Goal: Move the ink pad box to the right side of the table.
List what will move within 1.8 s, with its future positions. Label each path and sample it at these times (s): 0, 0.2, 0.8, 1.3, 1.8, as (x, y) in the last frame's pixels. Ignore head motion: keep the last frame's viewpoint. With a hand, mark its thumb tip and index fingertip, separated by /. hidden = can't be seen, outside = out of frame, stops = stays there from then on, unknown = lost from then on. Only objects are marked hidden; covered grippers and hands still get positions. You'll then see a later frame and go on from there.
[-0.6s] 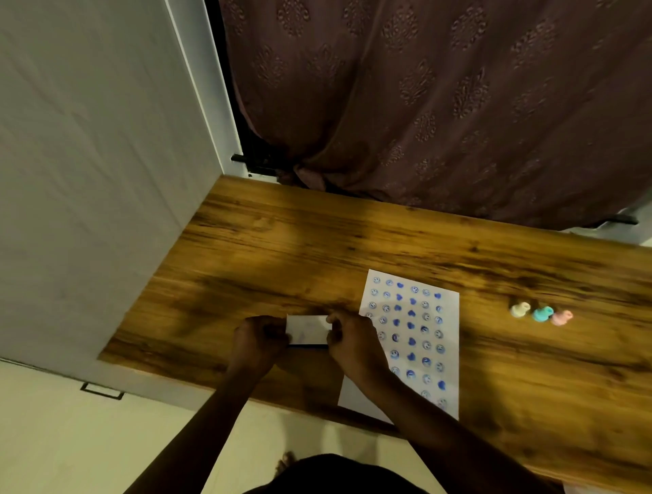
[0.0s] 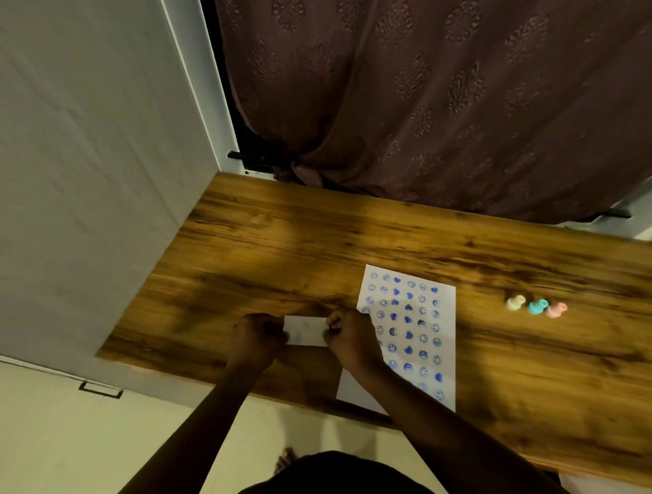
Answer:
white rectangular ink pad box: (305, 330) (305, 331) (380, 310) (508, 338) (544, 345)
left hand: (286, 335)/(283, 328) (286, 335)/(282, 326) (356, 315)/(354, 301) (481, 338)/(475, 324) (524, 345)/(515, 334)
right hand: (327, 329)/(329, 322) (328, 331)/(331, 326) (403, 319)/(408, 312) (535, 353)/(544, 345) (573, 350)/(575, 349)

